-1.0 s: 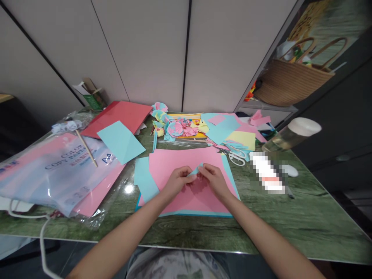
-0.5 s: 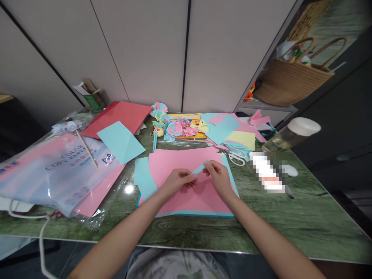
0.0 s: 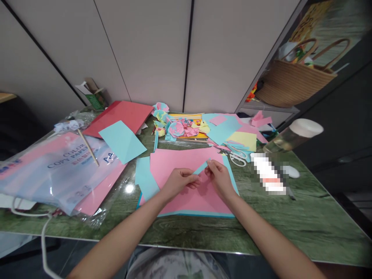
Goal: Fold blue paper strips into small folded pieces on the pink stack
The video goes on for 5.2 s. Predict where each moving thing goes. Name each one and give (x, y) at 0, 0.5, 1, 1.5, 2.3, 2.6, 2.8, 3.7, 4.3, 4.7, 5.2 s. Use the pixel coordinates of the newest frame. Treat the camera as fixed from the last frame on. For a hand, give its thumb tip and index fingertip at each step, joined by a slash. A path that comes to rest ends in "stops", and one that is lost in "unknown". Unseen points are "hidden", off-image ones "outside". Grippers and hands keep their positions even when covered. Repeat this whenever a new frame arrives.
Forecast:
left hand: (199, 176)/(200, 178) (197, 175)/(195, 166) (198, 176)/(195, 182) (198, 176)/(194, 182) (197, 176)/(196, 184) (196, 176)/(195, 184) (198, 176)/(196, 184) (183, 161)/(187, 166) (186, 164)/(189, 167) (188, 165)/(190, 168) (190, 167)/(190, 167)
right hand: (209, 161)/(207, 170) (210, 162)/(207, 171) (200, 170)/(202, 178) (201, 169)/(203, 179) (211, 163)/(208, 172) (210, 163)/(208, 173) (212, 163)/(209, 172) (204, 167)/(200, 168) (204, 166)/(201, 164) (204, 166)/(202, 165) (202, 170)/(199, 165)

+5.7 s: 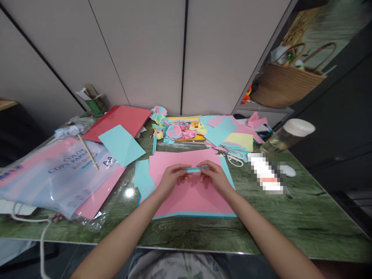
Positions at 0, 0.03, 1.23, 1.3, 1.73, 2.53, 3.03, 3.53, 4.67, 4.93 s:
narrow folded blue paper strip: (194, 170) (194, 170) (198, 172) (198, 172) (200, 169) (197, 175) (198, 173) (199, 173) (201, 167) (201, 166)
left hand: (187, 171)/(190, 166) (187, 171)/(190, 167) (196, 177)/(195, 175) (196, 177)/(195, 175) (195, 177)/(194, 177) (193, 179)/(194, 175) (197, 178)/(197, 184) (197, 179)/(197, 186) (194, 175)/(196, 181) (191, 174)/(191, 177)
right hand: (202, 170)/(199, 167) (203, 170)/(199, 167) (204, 166)/(203, 161) (205, 165)/(204, 160) (210, 161)/(210, 157) (199, 173)/(197, 170) (196, 174)/(198, 178) (202, 168)/(207, 174) (214, 158)/(217, 168) (216, 157)/(218, 167)

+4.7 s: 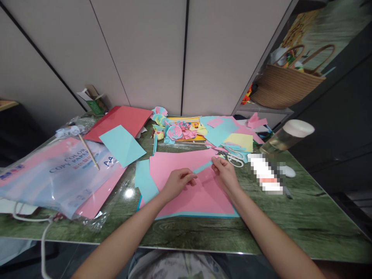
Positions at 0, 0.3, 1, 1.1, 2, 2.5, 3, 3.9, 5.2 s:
narrow folded blue paper strip: (202, 167) (202, 166) (201, 167) (201, 167) (199, 170) (199, 171) (198, 172) (151, 142) (150, 144)
wide blue paper strip: (148, 188) (148, 188) (148, 188) (148, 188) (148, 188) (148, 188) (148, 188) (148, 188) (188, 167)
left hand: (195, 176)/(196, 181) (191, 174)/(191, 178) (192, 173)/(191, 177) (191, 173)/(191, 176) (194, 176)/(194, 179) (194, 176)/(194, 180) (194, 178)/(193, 182) (149, 152)/(149, 147) (183, 165)/(180, 166)
right hand: (214, 159)/(217, 169) (216, 158)/(218, 167) (215, 159)/(216, 168) (215, 159)/(216, 168) (208, 162)/(211, 170) (195, 173)/(196, 177) (204, 167)/(205, 171) (212, 161)/(207, 162) (196, 187)/(199, 157)

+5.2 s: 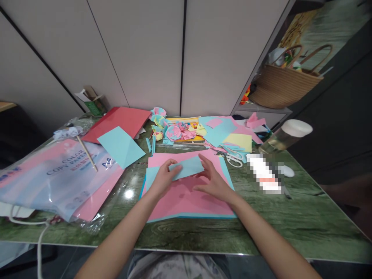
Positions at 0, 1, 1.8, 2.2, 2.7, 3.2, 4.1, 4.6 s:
wide blue paper strip: (186, 167) (191, 174) (193, 173) (192, 179) (191, 180) (193, 180) (197, 181) (198, 181)
left hand: (182, 166)/(178, 167) (197, 181)/(194, 172) (194, 177)/(195, 171) (196, 182)/(195, 173) (197, 181)/(194, 172) (198, 184)/(190, 169) (200, 191)/(203, 182) (201, 193)/(203, 182)
right hand: (195, 187)/(197, 158) (200, 172)/(201, 171) (200, 168)/(200, 171) (196, 174)/(197, 179) (197, 172)/(198, 177) (199, 171)/(201, 177) (202, 175)/(207, 180) (204, 174)/(207, 179)

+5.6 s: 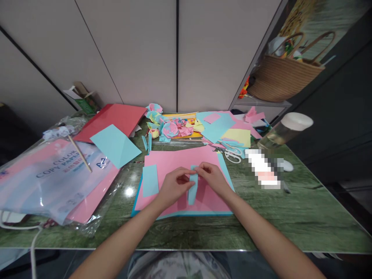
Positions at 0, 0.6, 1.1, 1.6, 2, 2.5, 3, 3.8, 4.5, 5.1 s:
wide blue paper strip: (193, 184) (192, 182) (192, 179) (191, 177) (191, 175) (189, 173) (186, 171) (186, 171) (187, 171) (190, 180)
left hand: (194, 182)/(196, 174) (194, 183)/(195, 169) (194, 182)/(194, 167) (193, 181)/(192, 164) (194, 184)/(191, 160) (193, 185)/(188, 159) (191, 181)/(185, 157) (191, 179)/(184, 157) (185, 171)/(188, 165) (193, 181)/(190, 171)
right hand: (197, 168)/(200, 176) (196, 170)/(197, 175) (194, 173)/(197, 178) (194, 174)/(197, 181) (193, 175)/(197, 182) (193, 177)/(196, 184) (192, 178)/(195, 185) (192, 180)/(195, 187) (196, 177)/(193, 177) (200, 168)/(202, 173)

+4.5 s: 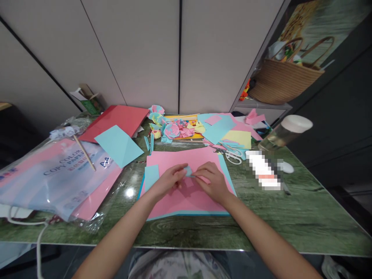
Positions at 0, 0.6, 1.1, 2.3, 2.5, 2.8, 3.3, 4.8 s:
wide blue paper strip: (188, 171) (191, 180) (190, 179) (190, 177) (189, 180) (190, 178) (189, 178) (192, 174)
left hand: (186, 171)/(189, 165) (193, 181)/(191, 171) (196, 179)/(195, 180) (195, 179)/(192, 184) stops
right hand: (197, 176)/(194, 177) (201, 168)/(202, 173) (199, 167)/(202, 174) (195, 171)/(200, 179) (194, 171)/(198, 179) (193, 172)/(198, 180) (194, 172)/(198, 180) (203, 163)/(208, 173)

